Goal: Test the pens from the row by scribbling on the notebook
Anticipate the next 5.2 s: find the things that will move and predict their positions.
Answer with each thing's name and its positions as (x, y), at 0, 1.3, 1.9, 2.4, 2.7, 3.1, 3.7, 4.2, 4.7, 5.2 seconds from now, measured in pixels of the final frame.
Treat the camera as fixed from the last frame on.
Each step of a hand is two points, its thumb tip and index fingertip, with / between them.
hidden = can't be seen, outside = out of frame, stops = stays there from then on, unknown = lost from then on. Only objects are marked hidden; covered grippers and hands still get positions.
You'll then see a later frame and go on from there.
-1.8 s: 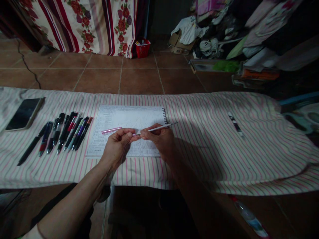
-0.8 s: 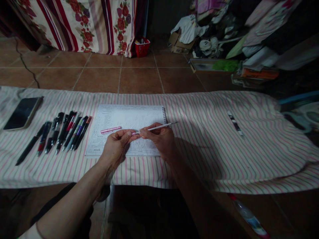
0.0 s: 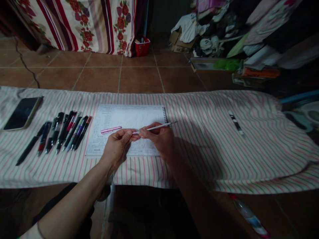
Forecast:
pink pen barrel: (111, 129) (111, 129) (111, 129) (111, 129) (111, 129) (111, 129) (111, 129) (113, 130) (123, 135) (127, 136)
left hand: (136, 130)/(135, 132) (136, 133)/(135, 135) (139, 134)/(137, 136) (138, 134)/(137, 137) (140, 134)/(137, 137) (140, 135)/(136, 137) (127, 130)/(126, 132) (116, 129)/(118, 129) (126, 135)/(128, 134) (130, 136)/(131, 136)

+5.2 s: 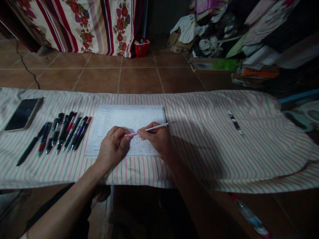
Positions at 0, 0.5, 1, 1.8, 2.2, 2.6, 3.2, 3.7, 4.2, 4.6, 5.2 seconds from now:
white pen refill: (155, 127) (152, 130) (148, 127) (144, 119) (146, 118) (142, 123) (137, 123) (139, 124) (140, 123) (141, 123) (147, 123)
left hand: (129, 136)/(131, 136) (131, 137)/(132, 137) (133, 136)/(133, 136) (136, 133)/(135, 133) (136, 134)/(133, 133) (136, 134)/(134, 133) (134, 132)/(131, 132) stops
right hand: (136, 131)/(142, 132) (135, 133)/(139, 134) (133, 130)/(132, 132) (138, 123)/(128, 123) (141, 122)/(134, 122) (137, 125)/(131, 128) (136, 125)/(131, 123) (138, 124)/(133, 125) (139, 122)/(134, 123) (141, 121)/(136, 122) (157, 115)/(150, 119)

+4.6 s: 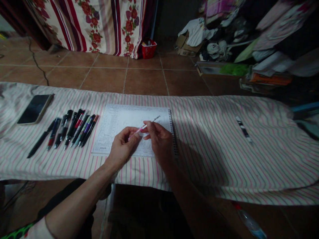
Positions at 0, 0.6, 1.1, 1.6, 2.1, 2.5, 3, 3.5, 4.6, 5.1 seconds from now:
white pen refill: (149, 124) (154, 125) (154, 128) (152, 131) (153, 131) (153, 130) (153, 131) (157, 130) (162, 128) (155, 130)
pink pen barrel: (135, 134) (131, 135) (131, 137) (125, 136) (124, 136) (123, 137) (123, 138) (129, 146) (126, 138) (128, 136)
right hand: (149, 122)/(144, 123) (166, 118)/(158, 121) (158, 123)/(152, 125) (155, 125)/(151, 130) (156, 126)/(153, 130) (156, 126)/(153, 131) (156, 126)/(153, 131) (162, 125)/(157, 129) (166, 123)/(159, 126) (160, 125)/(155, 129)

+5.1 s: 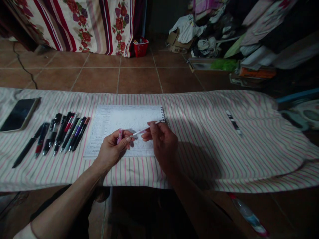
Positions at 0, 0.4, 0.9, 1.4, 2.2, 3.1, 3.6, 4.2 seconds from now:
left hand: (133, 138)/(132, 137) (133, 138)/(133, 137) (134, 137)/(132, 136) (134, 136)/(132, 137) (136, 135)/(135, 133) (137, 135)/(133, 135) (137, 133)/(135, 133) (137, 132)/(134, 131)
right hand: (151, 124)/(147, 127) (149, 124)/(145, 128) (145, 127)/(145, 127) (143, 128)/(144, 129) (143, 126)/(144, 127) (141, 128)/(141, 130) stops

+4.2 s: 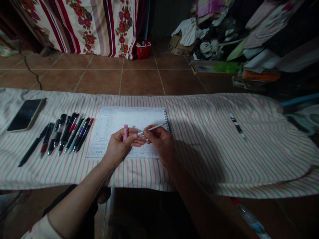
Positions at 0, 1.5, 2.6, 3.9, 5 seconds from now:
white pen refill: (151, 129) (157, 128) (159, 129) (159, 127) (167, 129)
pink pen barrel: (125, 133) (127, 137) (128, 138) (130, 138) (129, 134)
left hand: (141, 134)/(137, 133) (143, 137)/(139, 134) (145, 136)/(139, 137) (146, 136)/(142, 138) (135, 132)/(139, 131)
right hand: (143, 130)/(145, 131) (146, 131)/(146, 132) (143, 134)/(146, 133) (144, 133)/(146, 133) (150, 131)/(153, 132)

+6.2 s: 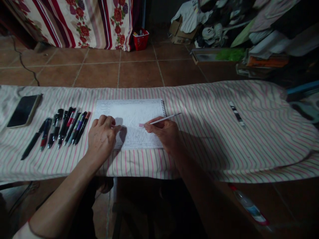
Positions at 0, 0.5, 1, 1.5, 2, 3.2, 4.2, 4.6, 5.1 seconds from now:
pink pen barrel: (113, 126) (111, 126) (109, 126) (107, 127) (109, 139) (125, 129) (129, 129) (131, 131) (132, 130)
left hand: (118, 128)/(121, 130) (115, 127)/(119, 127) (113, 127)/(118, 127) (113, 127)/(116, 125) (114, 142)/(112, 142) (132, 129)/(130, 126) (137, 129)/(133, 129) stops
right hand: (143, 125)/(147, 125) (142, 126)/(146, 126) (140, 127)/(143, 126) (139, 125)/(144, 125) (141, 119)/(145, 121) (140, 121)/(143, 123) (138, 126)/(141, 126) (137, 127)/(140, 127) (136, 124)/(137, 127)

